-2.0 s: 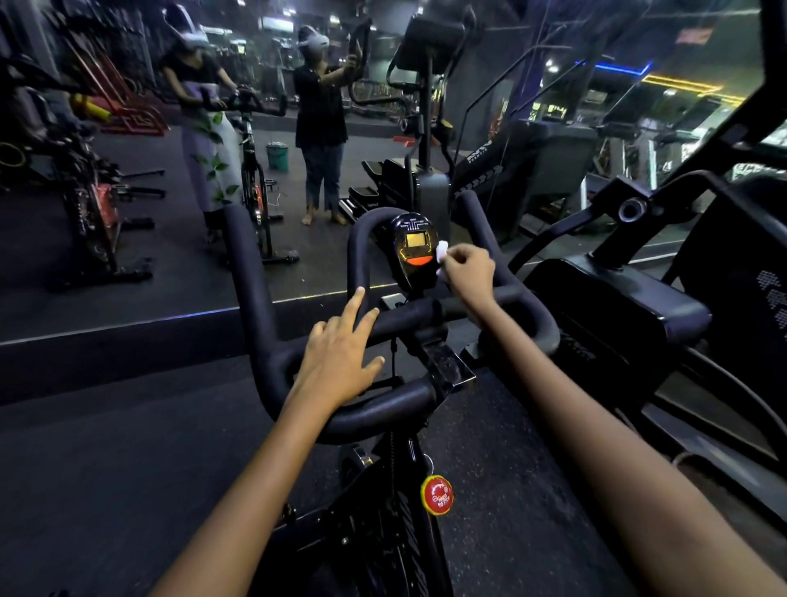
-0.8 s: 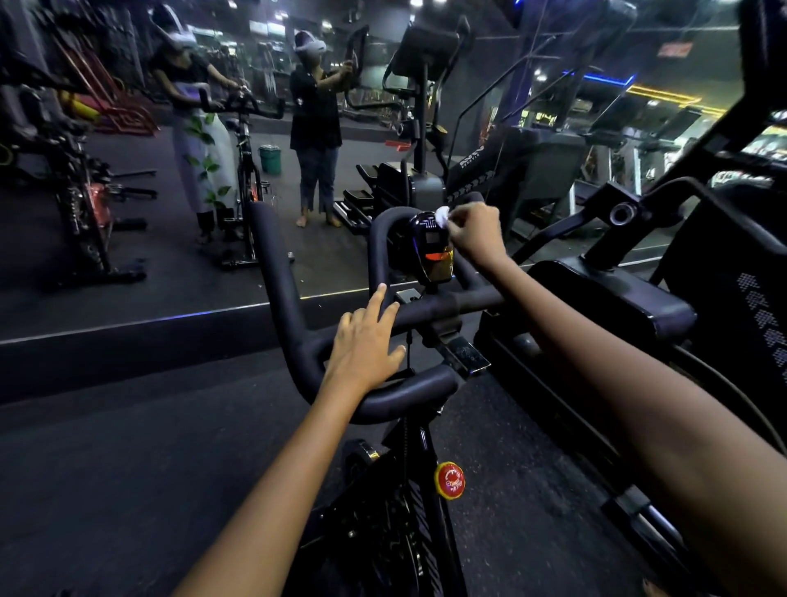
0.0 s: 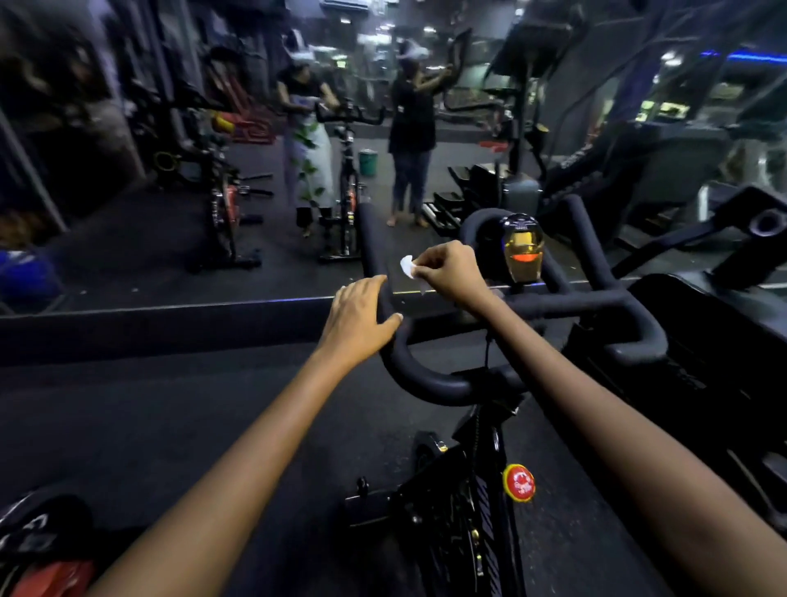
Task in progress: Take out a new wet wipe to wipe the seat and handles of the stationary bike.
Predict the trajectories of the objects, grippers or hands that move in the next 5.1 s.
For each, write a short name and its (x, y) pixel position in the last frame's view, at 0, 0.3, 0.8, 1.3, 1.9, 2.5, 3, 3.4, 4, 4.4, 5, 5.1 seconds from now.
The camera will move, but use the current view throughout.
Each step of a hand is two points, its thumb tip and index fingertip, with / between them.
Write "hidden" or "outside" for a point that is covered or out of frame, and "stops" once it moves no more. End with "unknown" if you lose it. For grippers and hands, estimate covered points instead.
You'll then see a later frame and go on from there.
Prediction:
small white wet wipe: (407, 265) (320, 288) (93, 440) hidden hidden hidden hidden hidden hidden hidden hidden hidden
left hand: (403, 312)/(387, 273) (301, 331)/(271, 298) (70, 513)/outside unknown
right hand: (421, 271)/(420, 271) (332, 290)/(334, 298) (129, 424)/(139, 438) outside unknown

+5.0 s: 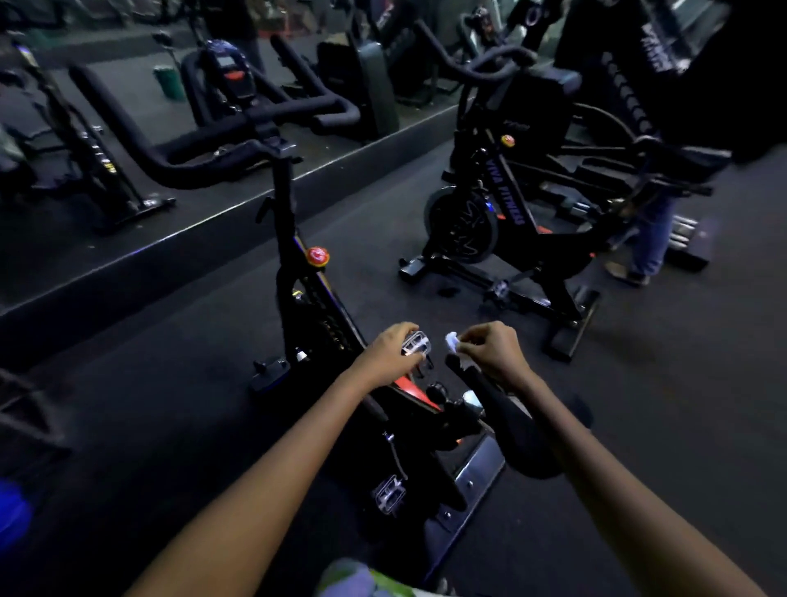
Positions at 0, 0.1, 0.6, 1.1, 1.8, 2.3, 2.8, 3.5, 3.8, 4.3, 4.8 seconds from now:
small white wet wipe: (453, 341) (480, 346) (573, 426) (562, 429) (553, 434) (526, 409) (518, 403) (550, 431) (550, 408) (572, 402) (564, 393)
left hand: (418, 356)/(411, 327) (446, 356)/(442, 329) (500, 375)/(496, 356) (493, 377)/(490, 364) (493, 374)/(496, 354) (491, 372)/(496, 353) (493, 372)/(496, 354) (493, 366)/(488, 361) (536, 401)/(533, 381) (529, 397)/(533, 377) (528, 395)/(530, 376)
right hand: (457, 346)/(458, 350) (485, 350)/(487, 356) (574, 422)/(574, 436) (567, 438)/(567, 436) (560, 441)/(560, 439) (536, 416)/(536, 421) (527, 420)/(528, 421) (556, 439)/(557, 433) (556, 419)/(558, 414) (582, 407)/(578, 406) (574, 395)/(571, 401)

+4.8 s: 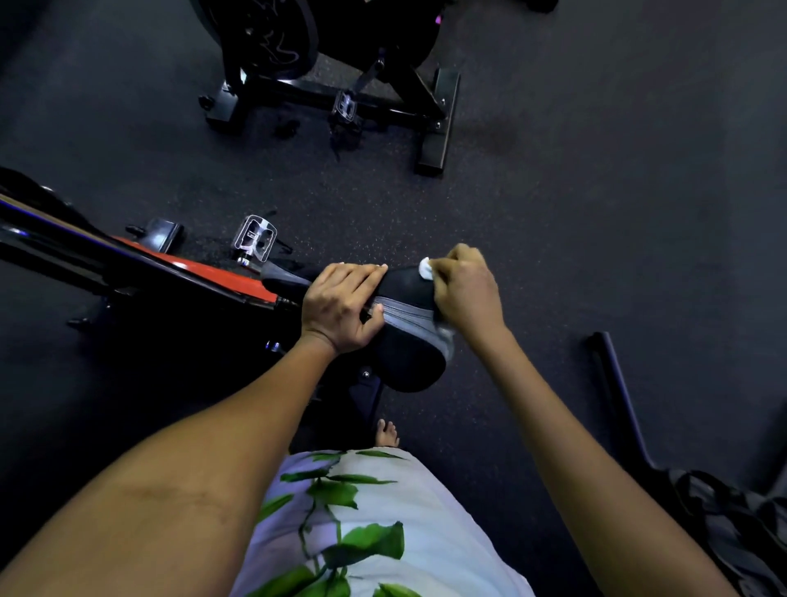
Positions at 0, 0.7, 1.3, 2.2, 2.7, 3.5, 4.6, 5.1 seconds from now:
small white wet wipe: (425, 268) (399, 365) (398, 378) (385, 290) (327, 272) (265, 270) (333, 266) (285, 258)
left hand: (381, 295)/(380, 263) (363, 303)/(354, 272) (311, 283)/(290, 254) (302, 288)/(291, 253) (315, 284)/(274, 250) (399, 318)/(362, 287) (399, 326)/(361, 296) (310, 334)/(278, 292)
right hand: (437, 269)/(435, 274) (410, 373)/(408, 373) (415, 387)/(398, 381) (391, 291)/(395, 298) (332, 276)/(331, 270) (271, 273)/(262, 264) (336, 268)/(338, 267) (292, 263)/(302, 264)

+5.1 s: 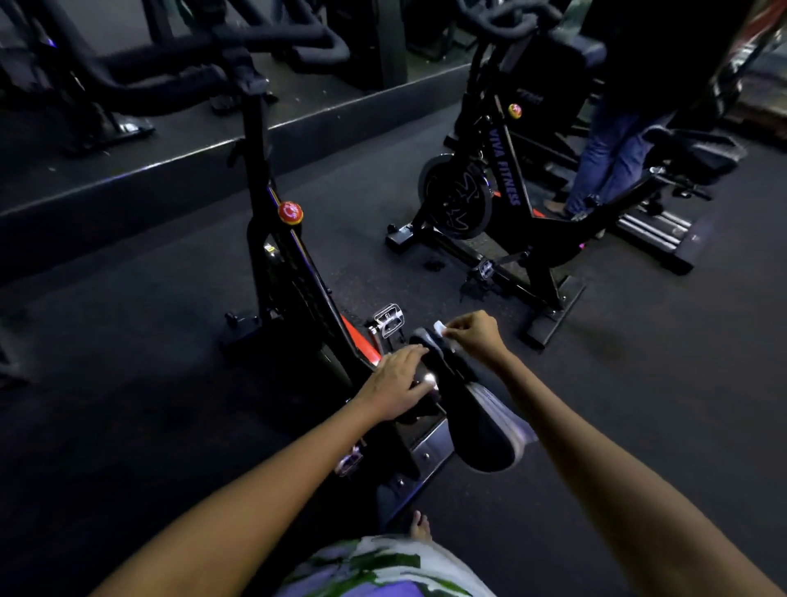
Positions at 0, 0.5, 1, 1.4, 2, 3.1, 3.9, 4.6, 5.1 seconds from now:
small white wet wipe: (439, 327) (334, 298) (165, 173) (57, 35) outside (23, 1) (74, 72) (122, 78) (165, 73)
left hand: (434, 378)/(425, 345) (315, 332)/(304, 297) (179, 223)/(160, 192) (63, 85)/(47, 62) outside outside (81, 40)/(109, 56) (87, 61)/(110, 54) (87, 64)/(109, 56)
right hand: (443, 332)/(446, 336) (336, 299)/(349, 313) (163, 170)/(178, 179) (57, 33)/(90, 50) outside/(30, 6) (25, 4)/(30, 10) (89, 86)/(79, 81) (121, 80)/(126, 78) (167, 73)/(175, 70)

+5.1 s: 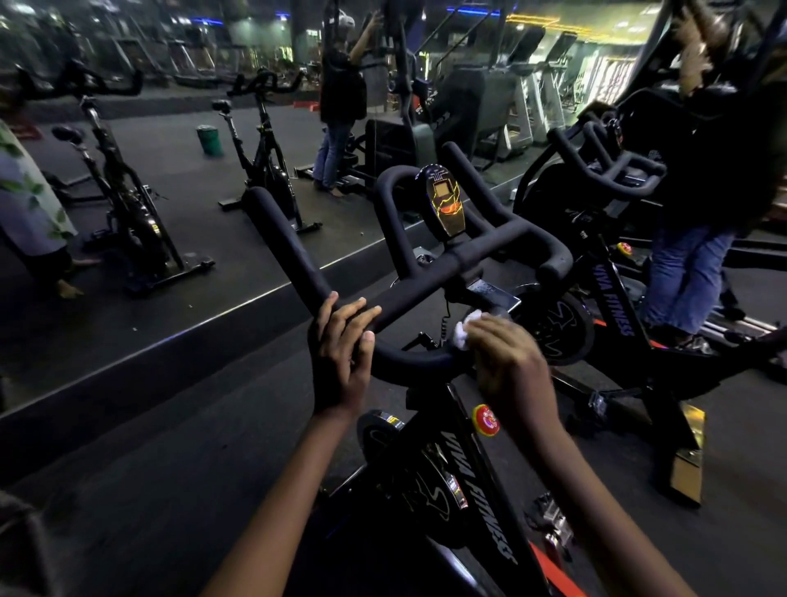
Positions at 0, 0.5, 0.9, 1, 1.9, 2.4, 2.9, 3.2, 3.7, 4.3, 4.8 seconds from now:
small white wet wipe: (462, 332) (508, 304) (500, 316) (477, 337) (487, 301) (396, 302) (374, 299) (418, 277) (425, 274) (469, 247) (476, 242)
left hand: (361, 326)/(373, 306) (358, 325)/(373, 305) (358, 325)/(374, 304) (359, 326)/(375, 304) (360, 328)/(373, 305) (363, 329)/(352, 288) (362, 324)/(351, 293) (374, 310)/(358, 283) (419, 294)/(398, 253) (426, 306)/(413, 250) (458, 294)/(447, 241)
right hand: (477, 339)/(467, 325) (513, 313)/(510, 305) (508, 325)/(507, 323) (489, 341)/(487, 339) (491, 299)/(494, 298) (404, 304)/(407, 309) (380, 302)/(376, 304) (423, 273)/(420, 274) (445, 281)/(431, 284) (473, 252)/(473, 252) (486, 240)/(484, 248)

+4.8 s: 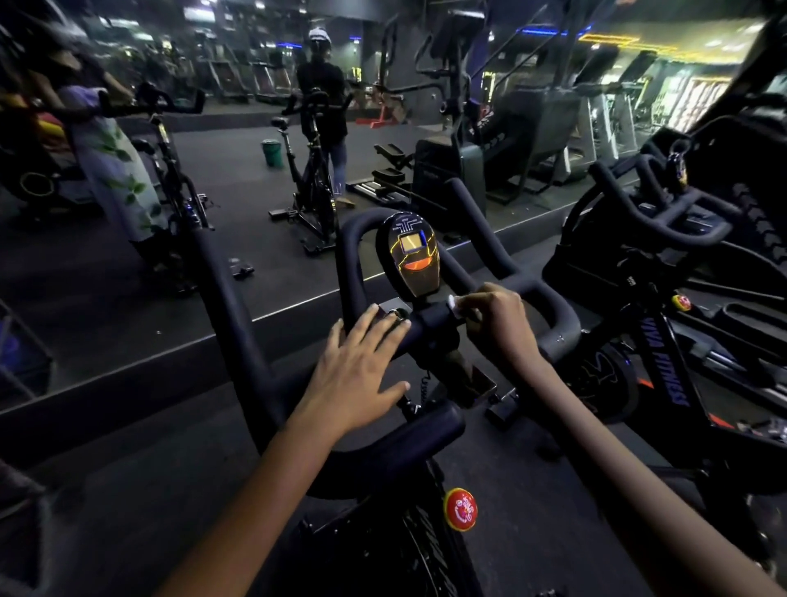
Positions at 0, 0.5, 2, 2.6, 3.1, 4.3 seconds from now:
small white wet wipe: (454, 304) (494, 291) (452, 191) (509, 266) (506, 277) (565, 329)
left hand: (412, 372)/(407, 306) (470, 346)/(467, 308) (502, 304)/(485, 275) (502, 309)/(484, 278) (501, 315)/(509, 270) (499, 294)/(486, 272)
right hand: (464, 304)/(463, 312) (489, 286)/(500, 297) (458, 191)/(458, 191) (514, 266)/(510, 267) (519, 280)/(517, 280) (566, 331)/(562, 328)

